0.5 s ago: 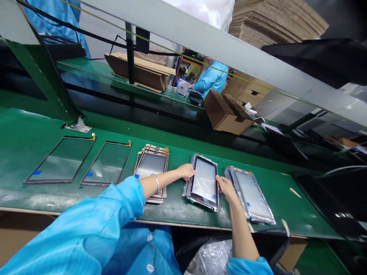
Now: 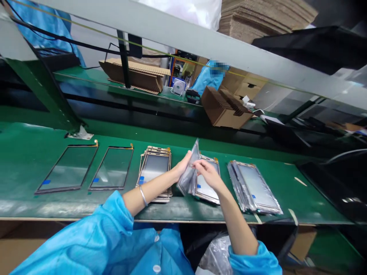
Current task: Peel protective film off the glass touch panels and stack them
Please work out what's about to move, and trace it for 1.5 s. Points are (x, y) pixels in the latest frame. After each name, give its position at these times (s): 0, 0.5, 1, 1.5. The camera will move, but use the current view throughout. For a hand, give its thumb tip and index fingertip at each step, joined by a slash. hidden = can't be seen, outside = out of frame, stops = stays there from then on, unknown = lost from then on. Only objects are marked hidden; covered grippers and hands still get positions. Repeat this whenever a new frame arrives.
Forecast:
black-framed glass touch panel with protective film: (189, 167) (185, 174) (192, 172) (193, 171)
left hand: (191, 152)/(201, 166) (189, 166)/(188, 163) (195, 173)/(191, 176) (186, 171)/(187, 170)
right hand: (195, 164)/(193, 166) (187, 177)/(186, 173) (192, 177)/(197, 187) (199, 175)/(202, 187)

